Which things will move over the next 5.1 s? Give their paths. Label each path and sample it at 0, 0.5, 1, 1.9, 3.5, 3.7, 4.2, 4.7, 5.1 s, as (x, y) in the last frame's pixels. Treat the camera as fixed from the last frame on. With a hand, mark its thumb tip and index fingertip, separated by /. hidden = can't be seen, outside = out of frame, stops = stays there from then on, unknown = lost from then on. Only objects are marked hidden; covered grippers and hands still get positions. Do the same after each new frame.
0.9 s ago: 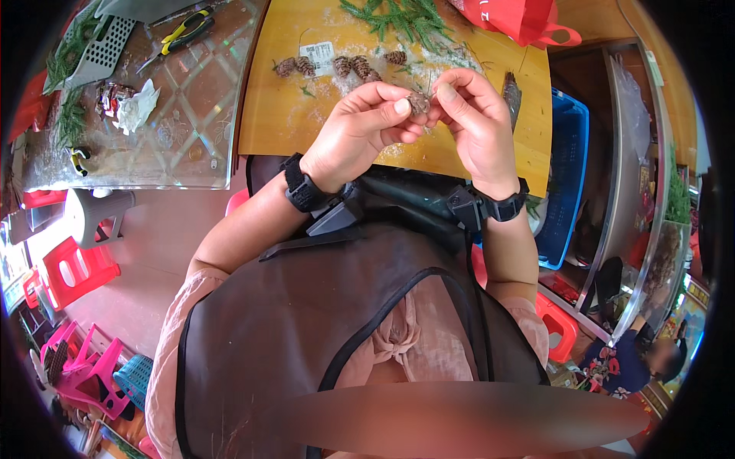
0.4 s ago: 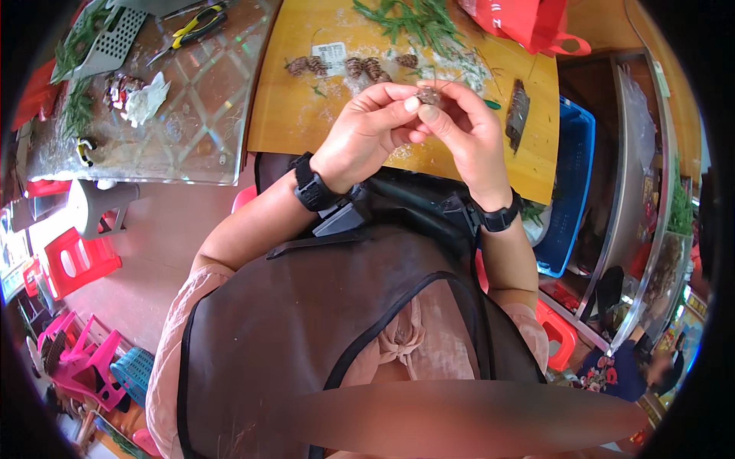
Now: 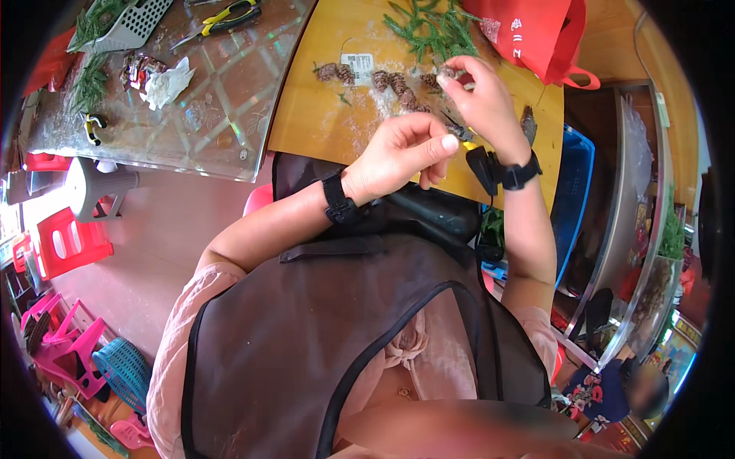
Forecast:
small brown pine cone: (448, 73) (431, 59) (454, 136) (458, 105) (472, 123) (467, 125) (469, 124) (468, 132) (466, 126)
green artificial pine sprig: (418, 34) (414, 36) (423, 102) (433, 115) (423, 125) (423, 129) (428, 128) stops
bushy green artificial pine sprig: (448, 34) (442, 21) (444, 80) (472, 84) (480, 96) (482, 97) (480, 95) stops
left hand: (449, 138)/(442, 154) (418, 90)/(420, 104) (408, 79)/(420, 86) (412, 79)/(436, 98) (422, 101)/(430, 110) (426, 108)/(433, 110) (426, 105)/(433, 103) (426, 103)/(429, 100) (430, 110)/(434, 109)
right hand: (446, 77)/(448, 65) (430, 68)/(430, 56) (457, 142)/(457, 126) (471, 107)/(457, 96) (470, 133)/(468, 113) (464, 134)/(466, 114) (465, 132)/(470, 112) (467, 141)/(474, 118) (465, 131)/(468, 113)

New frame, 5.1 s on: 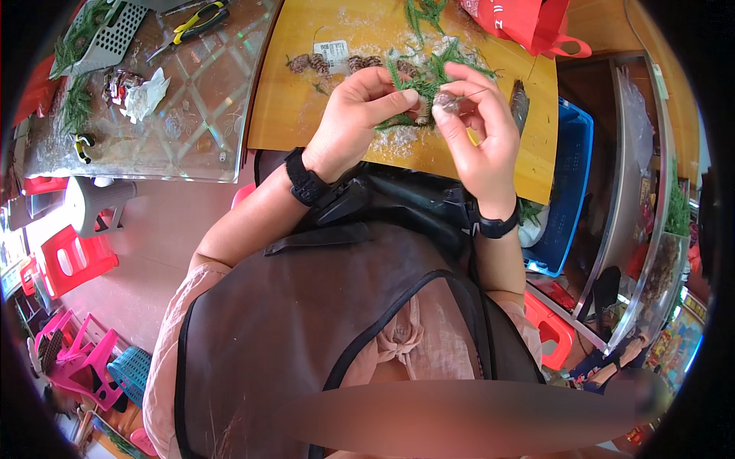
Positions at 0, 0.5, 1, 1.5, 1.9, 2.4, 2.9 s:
small brown pine cone: (447, 103) (449, 108) (445, 110) (443, 109) (452, 99) (480, 101) (448, 108)
green artificial pine sprig: (407, 108) (411, 107) (412, 113) (409, 101) (421, 110) (414, 113) (417, 107)
left hand: (408, 90)/(413, 89) (398, 83)/(409, 78) (409, 95)/(423, 85) (392, 80)/(394, 69) (413, 101)/(418, 89) (400, 81)/(404, 87) (404, 84)/(410, 78)
right hand: (446, 109)/(447, 89) (447, 115)/(447, 96) (440, 118)/(441, 98) (440, 115)/(439, 95) (450, 107)/(447, 87) (473, 107)/(474, 86) (444, 121)/(449, 100)

